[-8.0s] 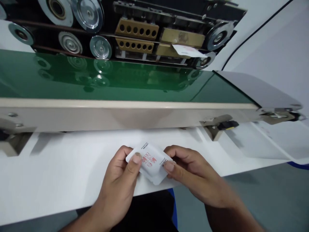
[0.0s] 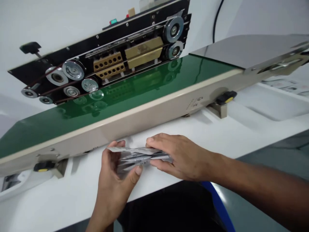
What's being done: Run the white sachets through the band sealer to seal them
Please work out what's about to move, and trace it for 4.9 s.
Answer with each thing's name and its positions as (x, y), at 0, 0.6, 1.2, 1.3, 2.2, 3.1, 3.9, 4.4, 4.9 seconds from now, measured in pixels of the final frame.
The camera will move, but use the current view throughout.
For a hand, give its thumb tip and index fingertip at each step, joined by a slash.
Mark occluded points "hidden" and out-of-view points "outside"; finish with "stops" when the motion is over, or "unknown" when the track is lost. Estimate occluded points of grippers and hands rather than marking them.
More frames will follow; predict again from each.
stack of white sachets: (140, 158) (148, 155) (150, 158) (150, 157) (142, 161) (141, 163) (148, 161) (140, 161) (135, 165)
left hand: (139, 160)/(120, 144) (134, 160)/(120, 143) (137, 163)/(131, 140) (142, 162)/(130, 140) (127, 156)/(124, 145) (122, 157)/(122, 148) (132, 158)/(131, 141) (147, 172)/(134, 138) (135, 163)/(137, 141)
right hand: (152, 160)/(141, 147) (149, 171)/(142, 133) (154, 169)/(143, 144) (153, 167)/(142, 148) (149, 174)/(139, 148) (148, 178)/(137, 150) (151, 173)/(141, 149) (150, 148)/(141, 147) (146, 154)/(144, 142)

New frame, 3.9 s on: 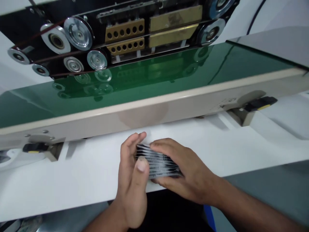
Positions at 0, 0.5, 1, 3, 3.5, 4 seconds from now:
stack of white sachets: (157, 162) (149, 162) (142, 166) hidden hidden (149, 163)
white sachet with red print: hidden (163, 161) (154, 160) (274, 62) (269, 14) (222, 28)
left hand: (140, 157)/(139, 136) (162, 182)/(144, 134) (145, 166)/(147, 138) unknown
right hand: (156, 174)/(149, 148) (165, 151)/(150, 144) (157, 155)/(154, 140) outside outside (239, 3)/(248, 1)

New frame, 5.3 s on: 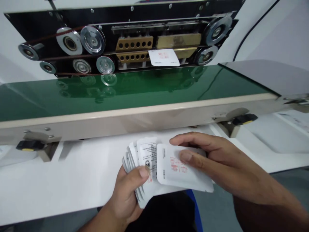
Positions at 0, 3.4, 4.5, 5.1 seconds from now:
stack of white sachets: (142, 169) hidden (136, 174) (135, 171)
white sachet with red print: (182, 168) (214, 50) (66, 55) (66, 55)
white sachet with red print: (150, 162) hidden (173, 171) (161, 165)
white sachet with red print: hidden hidden (140, 168) (135, 163)
right hand: (177, 149)/(170, 144) (227, 35)/(249, 19) (173, 174)/(171, 185) (166, 159)/(173, 137)

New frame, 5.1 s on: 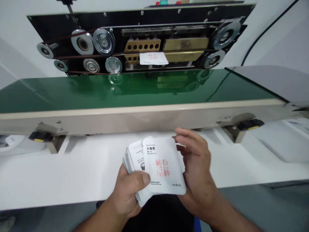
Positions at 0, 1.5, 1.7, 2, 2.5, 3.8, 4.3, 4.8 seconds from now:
stack of white sachets: (138, 169) hidden (148, 167) (142, 169) (139, 170) hidden hidden (141, 172)
white sachet with red print: (163, 165) (229, 59) (216, 57) stops
white sachet with red print: (138, 161) hidden (159, 164) (148, 164) (175, 178) (292, 71) (246, 56) (202, 64)
white sachet with red print: hidden hidden hidden hidden (142, 165) hidden hidden (150, 168)
right hand: (169, 160)/(176, 138) (236, 45)/(237, 51) (238, 39)/(258, 22) (155, 170)/(161, 140) (180, 166)/(176, 166) (308, 55)/outside (242, 54)/(254, 45) (167, 157)/(176, 121)

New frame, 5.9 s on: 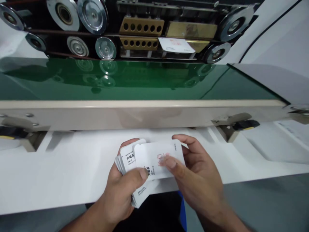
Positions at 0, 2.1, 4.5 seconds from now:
white sachet with red print: (159, 159) (239, 35) (239, 35)
white sachet with red print: (134, 164) hidden (239, 45)
right hand: (166, 155)/(172, 140) (250, 37)/(275, 14) (252, 39)/(254, 39)

